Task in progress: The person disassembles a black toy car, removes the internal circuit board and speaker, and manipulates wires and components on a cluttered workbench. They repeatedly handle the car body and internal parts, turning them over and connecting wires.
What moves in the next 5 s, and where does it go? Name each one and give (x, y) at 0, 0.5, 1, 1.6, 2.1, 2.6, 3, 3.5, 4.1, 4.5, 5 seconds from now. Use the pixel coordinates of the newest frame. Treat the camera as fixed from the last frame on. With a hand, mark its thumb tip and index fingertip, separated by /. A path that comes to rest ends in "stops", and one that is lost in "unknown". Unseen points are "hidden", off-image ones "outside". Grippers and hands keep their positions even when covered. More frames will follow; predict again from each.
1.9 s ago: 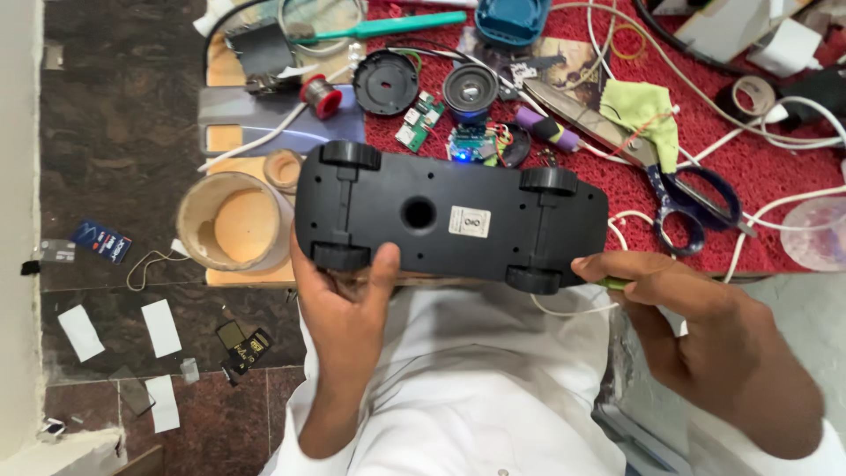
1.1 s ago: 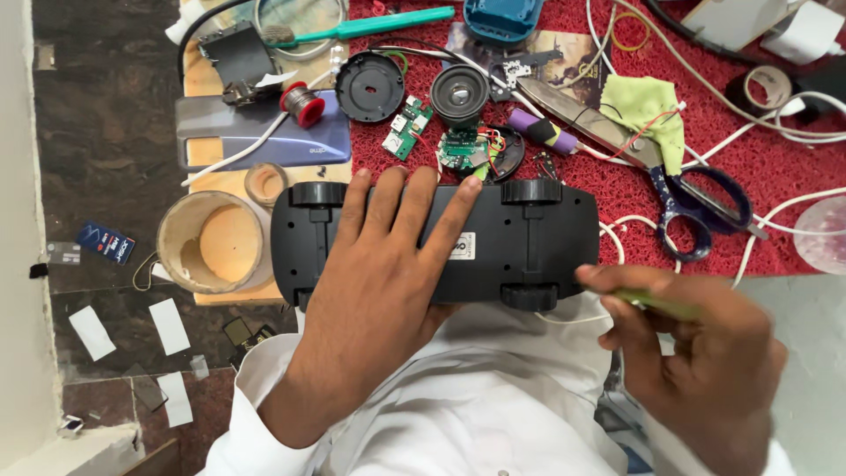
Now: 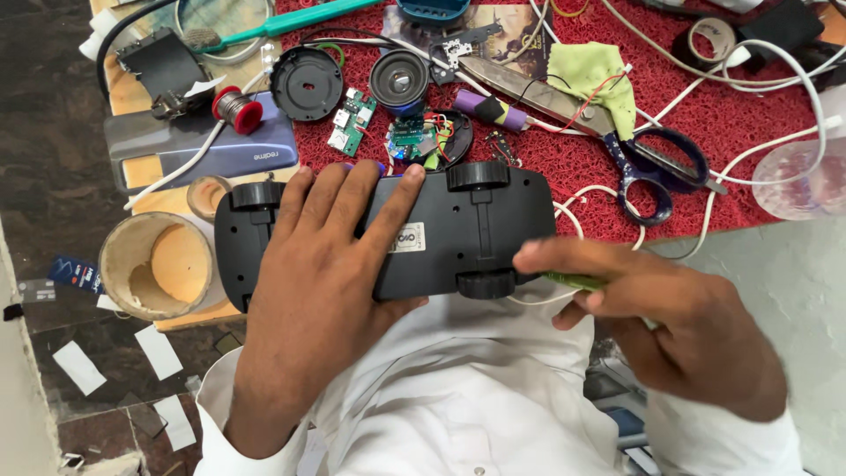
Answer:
black toy car: (386, 241) (388, 236) (388, 236) (380, 235) (397, 237) (414, 242) (414, 237) (416, 227) (371, 259) (297, 332) (294, 303)
green screwdriver: (576, 280) (611, 302) (582, 290) (574, 265) (608, 283) (572, 226) (572, 214) (726, 103) (645, 83) stops
left hand: (419, 302)/(414, 165) (420, 299)/(415, 164) (419, 295)/(420, 165) (417, 303)/(410, 162) (418, 298)/(421, 163) (430, 305)/(437, 164) (431, 301)/(435, 162) (437, 304)/(431, 147) (399, 339)/(390, 177) (346, 390)/(309, 255) (343, 366)/(314, 235)
right hand: (603, 291)/(595, 287) (589, 322)/(572, 311) (563, 286)/(605, 264) (578, 273)/(600, 253) (588, 304)/(600, 283) (597, 275)/(611, 234) (577, 249)/(616, 209) (731, 93)/outside (671, 129)/(702, 101) (615, 200)/(620, 185) (479, 219)/(501, 183)

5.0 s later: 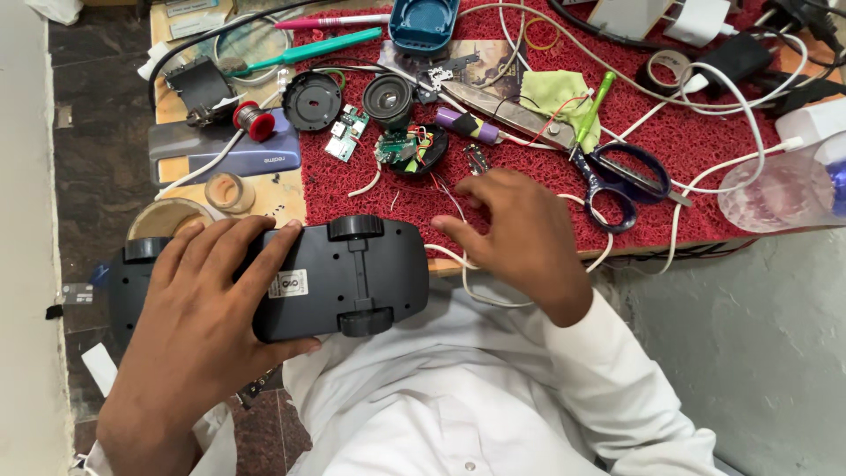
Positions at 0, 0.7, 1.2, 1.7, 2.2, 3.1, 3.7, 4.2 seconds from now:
black toy car: (268, 284) (269, 279) (268, 279) (271, 281) (272, 225) (290, 238) stops
white cable: (508, 304) (508, 304) (508, 304) (508, 304) (508, 304) (508, 304) (498, 293) (497, 291)
left hand: (313, 351)/(291, 229) (312, 340)/(290, 219) (312, 341)/(287, 218) (310, 342)/(299, 209) (312, 289)/(285, 142) (367, 216)/(384, 172) (441, 177)/(451, 175) (453, 166)/(453, 160)
right hand: (442, 227)/(464, 196) (467, 210)/(467, 196) (469, 191)/(471, 171) (466, 183)/(480, 159) (472, 173)/(489, 149) (469, 187)/(486, 163) (467, 187)/(481, 176) (475, 186)/(480, 171)

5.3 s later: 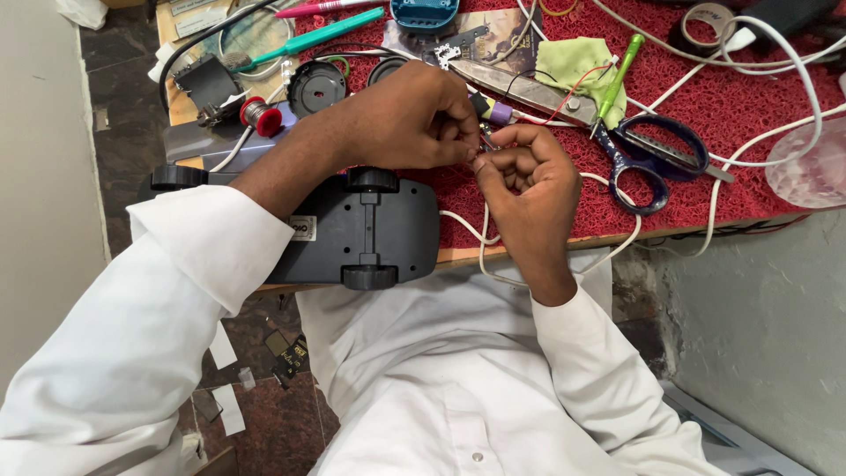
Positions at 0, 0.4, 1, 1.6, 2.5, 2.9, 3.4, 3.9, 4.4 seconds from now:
black toy car: (297, 231) (297, 231) (297, 231) (297, 231) (297, 299) (522, 160) (629, 84) (608, 92) (594, 98)
white cable: (513, 282) (497, 278) (563, 289) (534, 296) (534, 293) (531, 292) (528, 291) (532, 293) (535, 296)
left hand: (465, 156)/(465, 146) (466, 148)/(470, 139) (467, 141)/(467, 137) (464, 145)/(470, 140) (464, 140)/(472, 136) (464, 137)/(464, 129) (463, 143)/(467, 136) stops
right hand: (480, 162)/(495, 141) (475, 176)/(490, 150) (390, 329)/(416, 293) (313, 347)/(278, 315) (317, 349)/(283, 335) (489, 302)/(598, 136) (725, 35)/(655, 17) (666, 36)/(665, 16) (651, 107)/(700, 50)

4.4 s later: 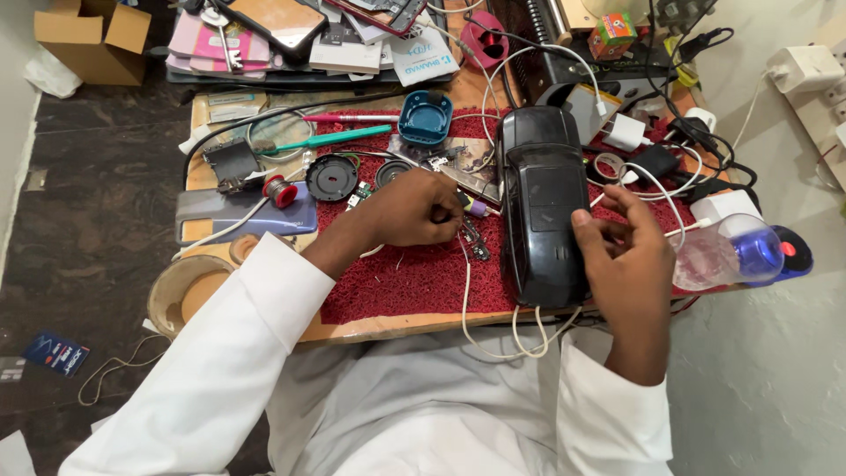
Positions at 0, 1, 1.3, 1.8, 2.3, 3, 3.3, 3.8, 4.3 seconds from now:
black toy car: (545, 208) (571, 207) (559, 176) (536, 176) (535, 175) (532, 169) stops
right hand: (583, 216)/(607, 189) (587, 247)/(642, 179) (595, 222)/(633, 132) (581, 217)/(597, 129) (616, 211)/(637, 166) (475, 286)/(479, 280) stops

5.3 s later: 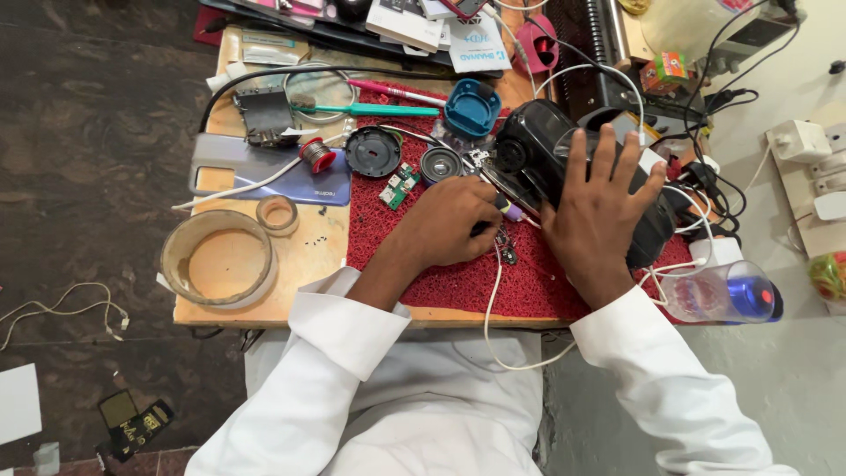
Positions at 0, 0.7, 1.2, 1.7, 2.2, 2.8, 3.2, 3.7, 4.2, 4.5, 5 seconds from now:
black toy car: (582, 182) (591, 186) (592, 188) (592, 189) (596, 189) (656, 194) (614, 195) (597, 212) stops
white cable: (513, 368) (517, 372) (519, 372) (518, 372) (518, 373) (517, 379) (515, 378) (515, 369) (495, 337) (579, 354) (496, 337)
wired circuit board on round black base: (478, 229) (480, 230) (482, 231) (479, 231) (478, 233) (479, 231) (475, 230) (465, 224) (454, 216) stops
left hand: (489, 235)/(485, 232) (493, 237)/(490, 233) (496, 236)/(496, 231) (494, 237)/(494, 232) (495, 236)/(496, 233) (495, 238)/(496, 232) (493, 236)/(496, 228) (488, 230)/(488, 220) (478, 223)/(477, 214) (479, 222)/(476, 214) (478, 233)/(479, 219)
right hand: (547, 201)/(580, 130) (551, 195)/(571, 139) (552, 196)/(570, 142) (551, 196)/(569, 142) (554, 202)/(575, 144) (620, 247)/(695, 202) (589, 235)/(640, 182) (550, 231)/(563, 177) (473, 250)/(486, 242) (488, 243)/(497, 231) (487, 233)/(488, 230)

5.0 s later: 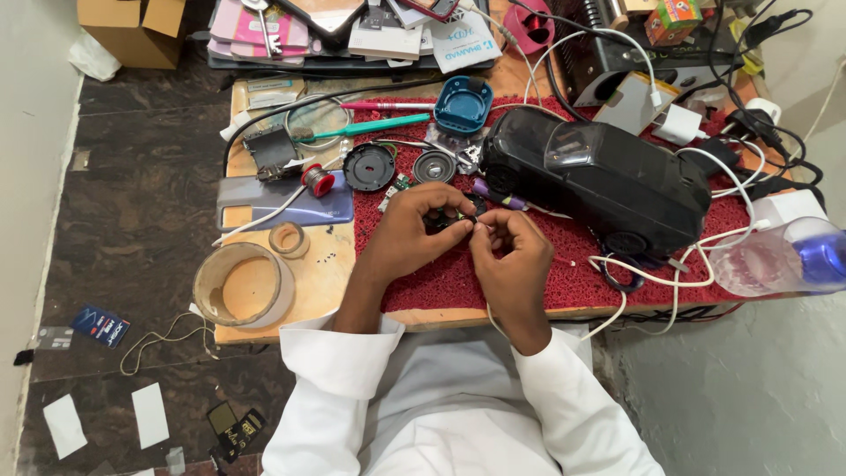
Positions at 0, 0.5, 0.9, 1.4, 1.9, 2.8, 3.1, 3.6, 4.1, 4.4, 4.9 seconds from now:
white cable: (500, 328) (500, 332) (504, 334) (509, 337) (506, 336) (498, 308) (506, 331) stops
left hand: (466, 226)/(467, 211) (473, 222)/(472, 210) (476, 223)/(474, 212) (481, 224)/(479, 211) (481, 221)/(483, 207) (473, 197)/(465, 195) (470, 219)/(471, 206) (472, 224)/(469, 213) (475, 221)/(470, 215) (476, 221)/(472, 211) (482, 215)/(463, 217)
right hand: (478, 224)/(480, 220) (480, 222)/(480, 224) (486, 217)/(486, 220) (487, 218)/(486, 220) (485, 222)/(485, 223) (484, 202)/(482, 202) (485, 204)/(486, 204) (486, 215)/(484, 215) (481, 216)/(483, 216) (480, 219)/(482, 219) (478, 224)/(481, 219)

